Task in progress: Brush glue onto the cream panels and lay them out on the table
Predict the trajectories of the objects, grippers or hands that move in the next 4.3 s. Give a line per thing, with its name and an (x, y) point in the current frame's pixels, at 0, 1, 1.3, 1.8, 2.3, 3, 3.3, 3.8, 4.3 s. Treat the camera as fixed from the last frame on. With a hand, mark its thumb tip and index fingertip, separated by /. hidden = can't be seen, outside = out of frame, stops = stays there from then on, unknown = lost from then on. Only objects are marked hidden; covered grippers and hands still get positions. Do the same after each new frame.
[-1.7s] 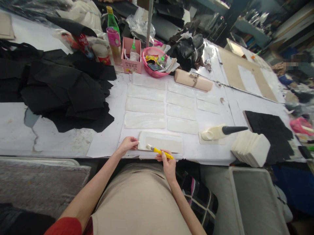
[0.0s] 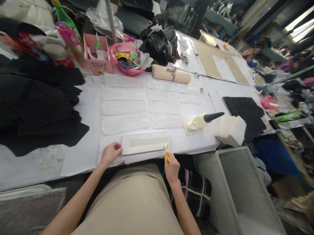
yellow-handled glue brush: (167, 153) (148, 153) (145, 148) (138, 145) (152, 146) (163, 141) (172, 146) (144, 153) (181, 155)
right hand: (166, 155)/(164, 153) (148, 156)/(146, 154) (149, 148)/(147, 148) (137, 149)/(134, 146) (154, 149)/(153, 147) (166, 142)/(165, 141) (172, 148)/(171, 146) (146, 156)/(144, 154) (182, 157)/(180, 154)

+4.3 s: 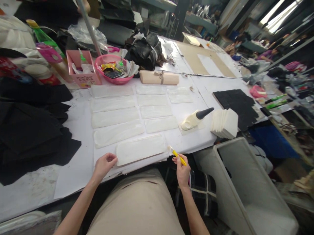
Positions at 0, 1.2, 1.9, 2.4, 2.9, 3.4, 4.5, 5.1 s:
yellow-handled glue brush: (178, 156) (204, 153) (204, 149) (203, 146) (199, 128) (193, 130) (192, 136) (130, 161)
cream panel: (141, 149) (201, 89) (188, 107) (184, 108) stops
left hand: (117, 159)/(116, 160) (203, 89)/(198, 89) (180, 108)/(177, 108) (176, 111)/(176, 111) (177, 115)/(173, 117) (150, 137)/(145, 142) (120, 154)/(116, 159) (117, 156)/(114, 158)
right hand: (178, 158)/(177, 155) (207, 153)/(202, 153) (208, 148)/(202, 149) (207, 146)/(201, 147) (201, 131)/(197, 129) (193, 130)/(190, 128) (195, 137)/(194, 136) (133, 160)/(132, 159)

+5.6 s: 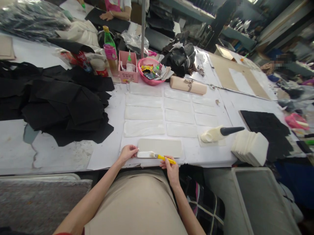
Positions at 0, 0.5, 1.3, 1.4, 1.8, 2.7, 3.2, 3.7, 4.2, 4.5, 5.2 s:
yellow-handled glue brush: (163, 158) (180, 159) (189, 158) (187, 157) (153, 146) (166, 146) (183, 151) (180, 150) (151, 157) (148, 151) (167, 153)
right hand: (166, 158)/(165, 157) (182, 161)/(180, 159) (190, 158)/(189, 157) (187, 158)/(186, 156) (156, 146)/(154, 145) (170, 147)/(168, 146) (183, 152)/(182, 150) (178, 151)/(177, 149) (151, 161)/(149, 158) (148, 155)/(145, 152) (170, 155)/(168, 154)

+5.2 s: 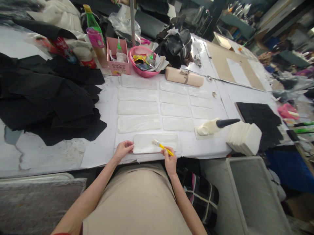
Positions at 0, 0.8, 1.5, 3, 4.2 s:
yellow-handled glue brush: (163, 148) (184, 146) (183, 156) (162, 153) (214, 131)
right hand: (166, 150)/(164, 148) (184, 148)/(183, 146) (184, 157)/(181, 154) (164, 156)/(161, 154) (215, 130)/(212, 131)

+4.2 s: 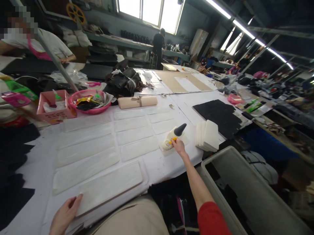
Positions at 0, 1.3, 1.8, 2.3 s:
cream panel: (111, 187) (113, 189) (132, 182) (162, 169)
right hand: (171, 140)/(171, 142) (141, 169)/(143, 176) (155, 164)/(156, 174) (182, 157)/(181, 165)

